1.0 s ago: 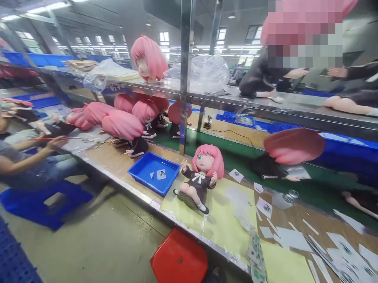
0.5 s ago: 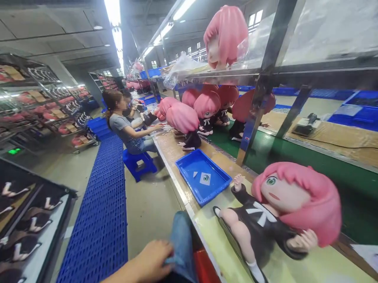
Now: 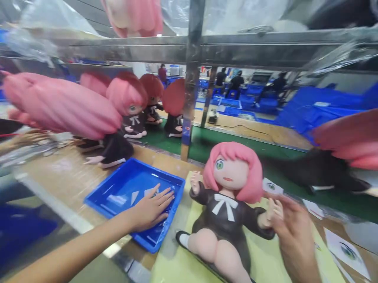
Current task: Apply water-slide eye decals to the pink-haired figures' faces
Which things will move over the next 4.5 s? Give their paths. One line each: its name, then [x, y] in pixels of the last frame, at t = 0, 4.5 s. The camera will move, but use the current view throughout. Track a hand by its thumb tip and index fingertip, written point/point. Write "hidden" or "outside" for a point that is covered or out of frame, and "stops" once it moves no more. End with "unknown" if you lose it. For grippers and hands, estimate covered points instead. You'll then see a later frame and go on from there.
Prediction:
left hand: [169, 212]/[178, 198] [204, 184]/[215, 181]

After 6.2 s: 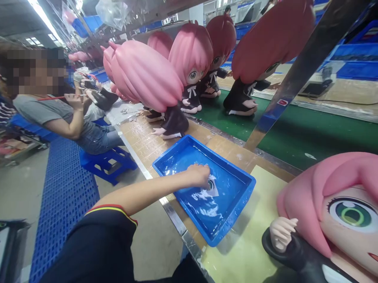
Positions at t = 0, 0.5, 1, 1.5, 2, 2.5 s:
green eye decal: [210, 186] [217, 176] [246, 172] [282, 184] outside outside
left hand: [210, 184]/[208, 176] [222, 174]/[218, 171] [245, 169]/[234, 157] [287, 177]/[263, 160] [312, 197]/[330, 186] outside

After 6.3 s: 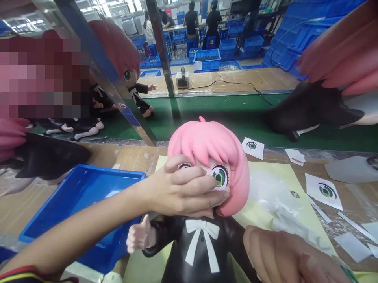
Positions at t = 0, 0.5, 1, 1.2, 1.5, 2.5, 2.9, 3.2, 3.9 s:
left hand: [209, 208]/[224, 196] [217, 204]/[229, 195] [197, 199]/[193, 180] [202, 204]/[194, 179] [203, 212]/[192, 188] [207, 215]/[203, 176] [204, 216]/[200, 185] stops

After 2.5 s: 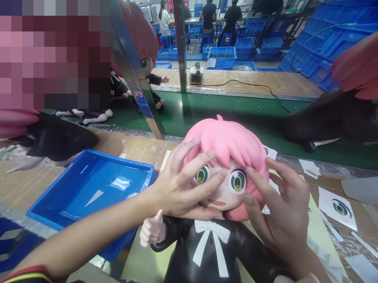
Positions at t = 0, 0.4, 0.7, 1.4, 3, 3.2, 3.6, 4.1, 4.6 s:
left hand: [222, 218]/[221, 176] [219, 218]/[217, 185] [221, 220]/[216, 187] [220, 219]/[217, 186] [204, 198]/[200, 165] [170, 175]/[171, 164] [156, 177]/[163, 173] [160, 179]/[167, 176] [161, 179]/[169, 174]
right hand: [243, 191]/[248, 170] [242, 195]/[242, 172] [237, 195]/[238, 164] [238, 193]/[236, 165] [265, 212]/[258, 199] unknown

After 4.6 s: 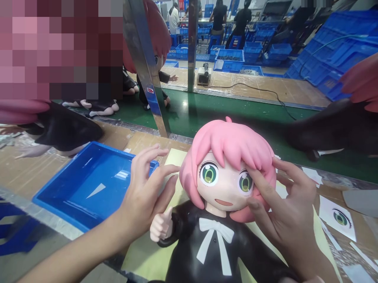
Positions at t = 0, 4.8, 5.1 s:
yellow paper sheet: hidden [274, 244] [239, 198]
left hand: [169, 175]/[178, 171] [185, 172]/[191, 181] [194, 156]/[200, 164]
right hand: [248, 194]/[251, 165] [289, 172]/[289, 188] [291, 161]/[300, 177]

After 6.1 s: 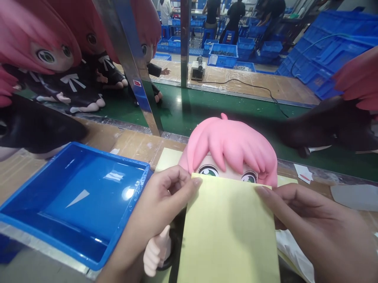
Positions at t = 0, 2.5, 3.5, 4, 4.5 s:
yellow paper sheet: [230, 234] [261, 247] [262, 246] [258, 243] [235, 236]
left hand: [202, 179]/[188, 196] [214, 201]/[194, 214] [215, 202]/[197, 215] [217, 203]/[194, 213] [202, 181]/[190, 199]

